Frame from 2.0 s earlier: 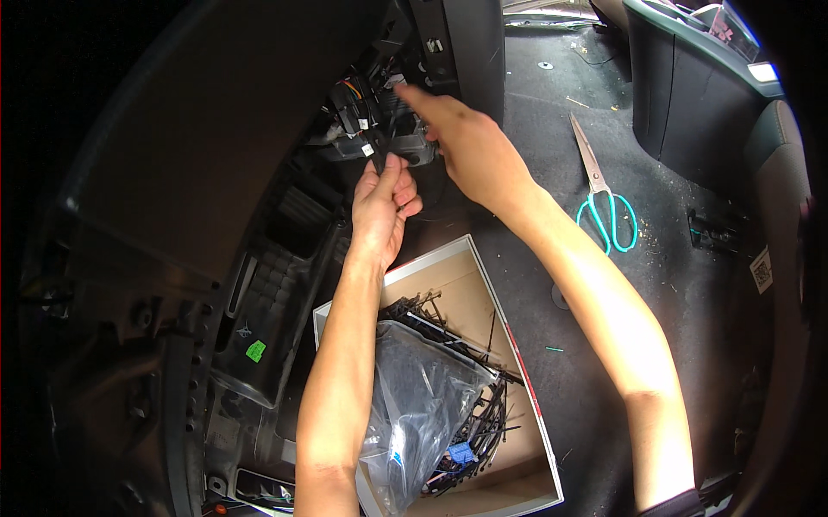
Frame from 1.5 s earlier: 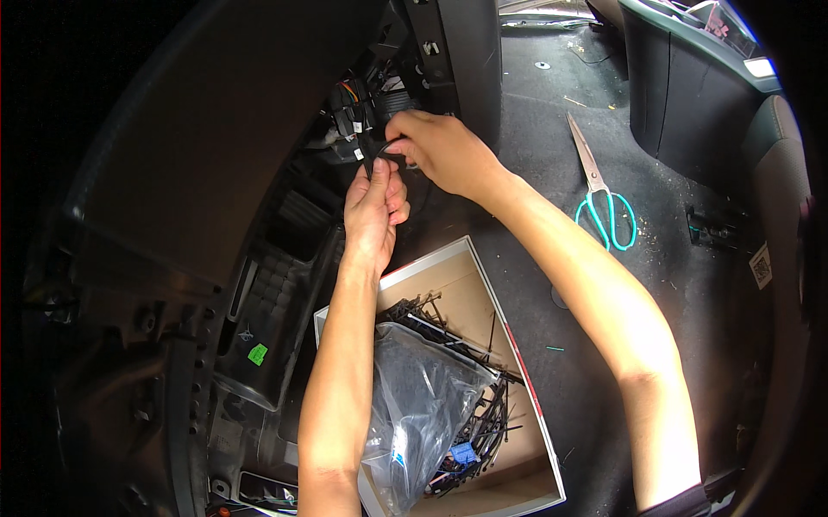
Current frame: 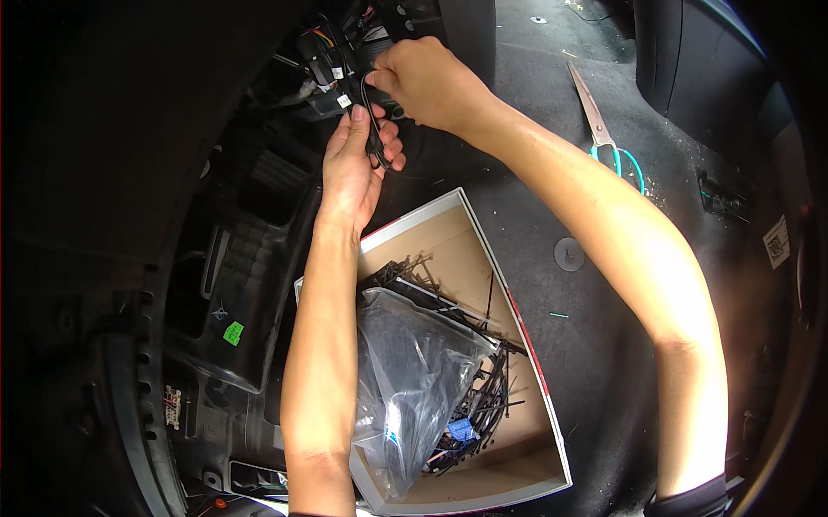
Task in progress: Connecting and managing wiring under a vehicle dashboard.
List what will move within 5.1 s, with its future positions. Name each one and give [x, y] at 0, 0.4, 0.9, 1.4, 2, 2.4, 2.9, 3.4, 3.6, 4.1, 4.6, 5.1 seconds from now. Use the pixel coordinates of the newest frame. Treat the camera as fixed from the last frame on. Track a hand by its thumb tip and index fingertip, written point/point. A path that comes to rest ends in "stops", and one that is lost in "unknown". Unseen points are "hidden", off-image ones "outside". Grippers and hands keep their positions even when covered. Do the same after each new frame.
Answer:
black cable bundle: [371, 123] [372, 126] [373, 139] [373, 121] [364, 104] [366, 104] [367, 102] [375, 115] [376, 114] [366, 116] [377, 124] [374, 119]
left hand: [355, 107]/[380, 115] [358, 106]/[380, 119] [355, 107]/[379, 117] [365, 111]/[382, 122] [367, 107]/[383, 123] [368, 107]/[384, 121] [371, 106]/[386, 121] [372, 104]/[391, 99] [377, 105]/[393, 102] [372, 105]/[383, 104] [371, 98]/[385, 101] [368, 96]/[386, 105]
right hand: [375, 74]/[391, 84] [387, 76]/[386, 70] [418, 158]/[409, 150] [392, 115]/[388, 96] [371, 83]/[376, 66] [387, 88]/[384, 94] [391, 102]/[381, 80] [387, 84]/[382, 77] [384, 85]/[379, 75] [402, 85]/[393, 75] [401, 140]/[401, 137] [457, 132]/[475, 142]

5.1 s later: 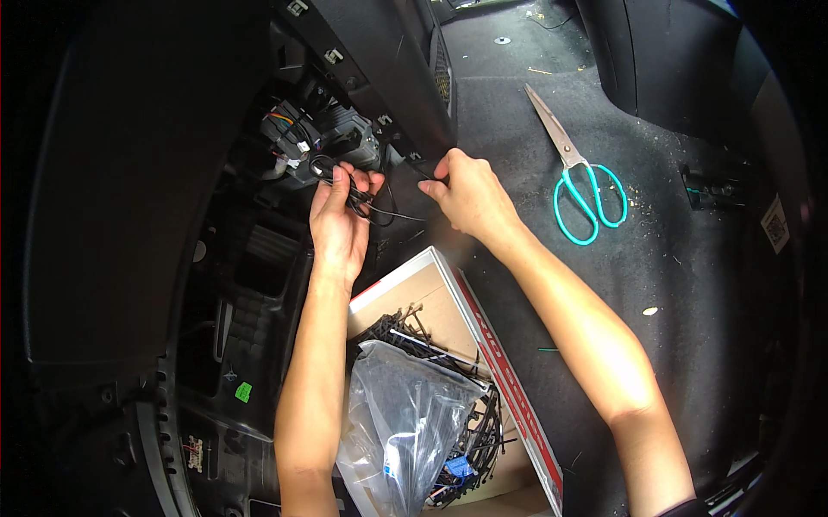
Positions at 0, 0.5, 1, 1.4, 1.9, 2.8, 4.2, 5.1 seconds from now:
black cable bundle: [344, 187] [350, 187] [347, 170] [349, 168] [347, 169] [342, 181] [334, 185] [335, 174]
left hand: [332, 167]/[351, 173] [342, 171]/[356, 169] [359, 167]/[359, 147] [360, 166]/[367, 154] [357, 167]/[363, 148] [340, 169]/[351, 166] [334, 174]/[341, 159] [336, 177]/[333, 157]
right hand: [426, 184]/[446, 189] [385, 184]/[391, 180] [356, 152]/[348, 143] [365, 166]/[360, 145] [353, 165]/[356, 161] [385, 220]/[389, 219] [378, 169]/[376, 158] [364, 181]/[365, 178]

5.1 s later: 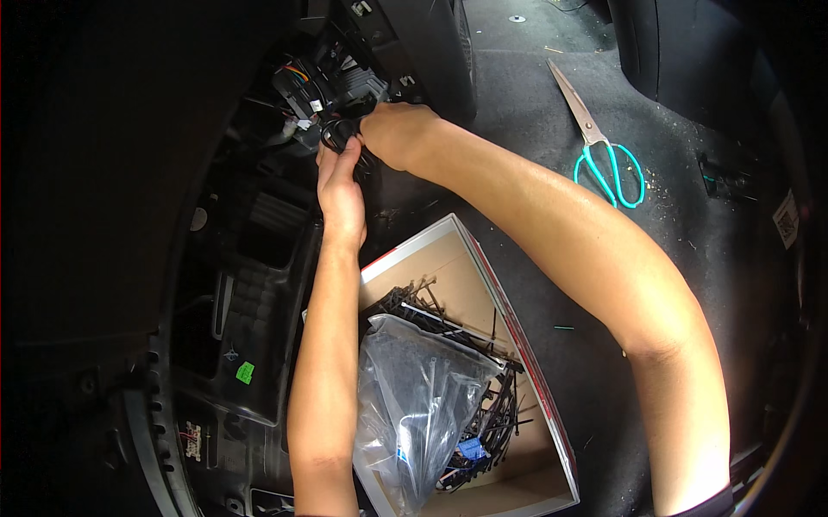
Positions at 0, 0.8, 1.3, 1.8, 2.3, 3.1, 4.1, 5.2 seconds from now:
left hand: [349, 141]/[345, 122] [347, 136]/[353, 124] [355, 138]/[354, 120] [353, 140]/[356, 125] [363, 137]/[366, 121] [360, 129]/[371, 119] [349, 122]/[358, 128] [363, 131]/[370, 126]
right hand: [377, 148]/[378, 145] [372, 113]/[358, 111] [351, 130]/[360, 119] [347, 111]/[355, 107] [377, 128]/[370, 121] [374, 120]/[366, 118] [387, 145]/[374, 113] [375, 115]/[381, 121]

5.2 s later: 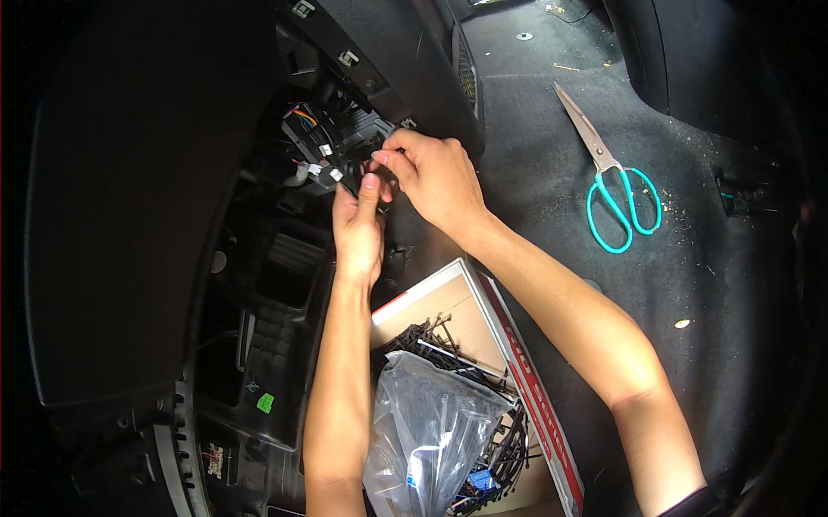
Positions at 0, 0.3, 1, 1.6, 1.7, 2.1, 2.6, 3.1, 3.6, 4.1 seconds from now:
black cable bundle: [365, 181] [367, 169] [362, 167] [354, 158] [355, 153] [370, 164] [365, 159] [368, 159] [365, 179] [373, 171]
left hand: [372, 173]/[380, 166] [375, 172]/[380, 153] [368, 162]/[378, 150] [390, 174]/[392, 157] [390, 176]/[392, 154] [388, 180]/[384, 153] [386, 166]/[382, 146] [380, 173]/[393, 164] [371, 168]/[383, 168] [370, 165]/[391, 158]
right hand: [382, 157]/[389, 162] [377, 148]/[378, 153] [397, 175]/[394, 163] [344, 174]/[374, 162] [347, 167]/[377, 157] [348, 162]/[377, 158] [350, 152]/[376, 140] [350, 167]/[371, 165] [451, 361]/[455, 356] [456, 362]/[462, 363]

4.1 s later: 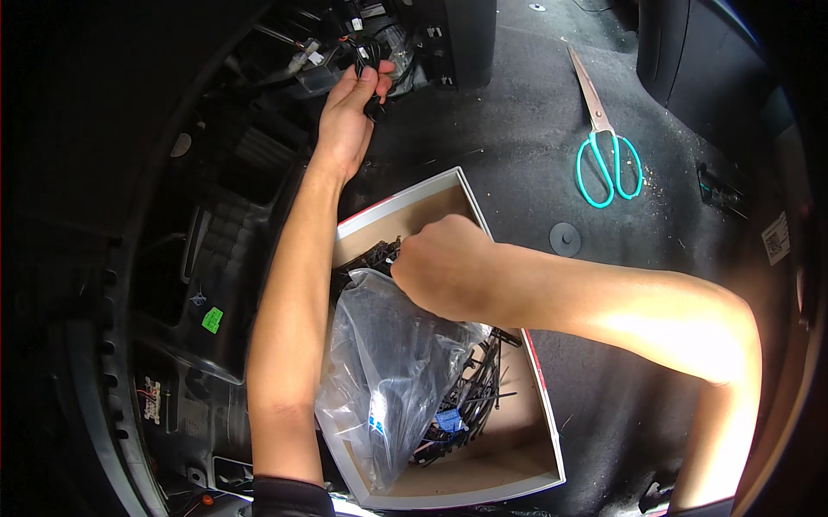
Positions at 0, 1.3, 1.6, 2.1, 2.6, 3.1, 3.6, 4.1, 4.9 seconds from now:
white zip tie: hidden [398, 303] [462, 167] [392, 79] [407, 78] [409, 82] [379, 61] [382, 62] [376, 68]
left hand: [370, 67]/[391, 67] [357, 63]/[382, 71] [353, 67]/[379, 70] [355, 68]/[380, 60] [353, 65]/[375, 61] [352, 67]/[377, 59] [359, 67]/[370, 63] [358, 67]/[362, 55] [357, 67]/[364, 65]
right hand: [428, 285]/[434, 287] [426, 281]/[430, 276] [400, 85]/[404, 97] [399, 73]/[403, 72] [431, 98]/[433, 83] [432, 99]/[441, 105] [414, 86]/[413, 86] [416, 74]/[409, 77] [387, 64]/[390, 82]

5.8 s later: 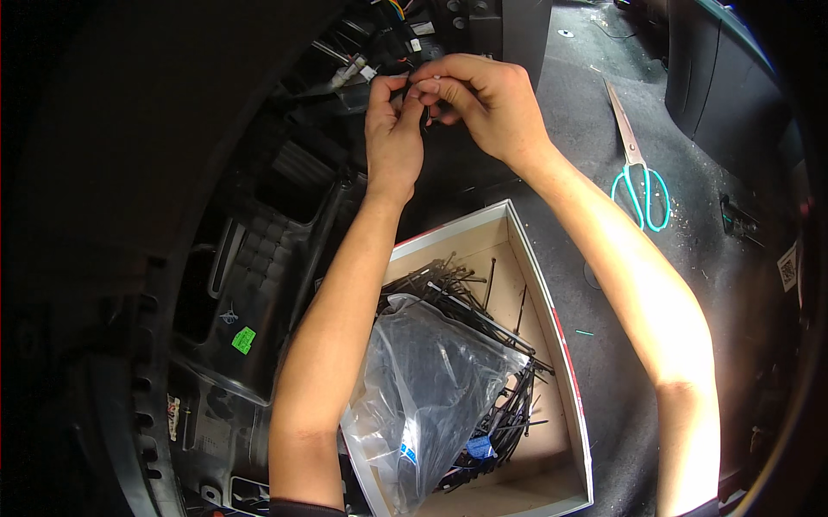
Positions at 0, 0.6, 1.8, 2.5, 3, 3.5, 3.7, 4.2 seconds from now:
black cable bundle: [417, 103] [420, 97] [415, 92] [417, 82] [403, 92] [413, 75] [406, 90] [414, 92]
left hand: [423, 90]/[419, 87] [420, 86]/[418, 85] [416, 89]/[414, 81] [417, 86]/[406, 78] [421, 89]/[409, 84] [435, 101]/[410, 78] stops
right hand: [431, 83]/[425, 69] [423, 70]/[420, 64] [429, 87]/[419, 75] [415, 94]/[432, 102] [404, 79]/[408, 88] [390, 86]/[422, 108] [411, 89]/[426, 97] [435, 84]/[427, 98]

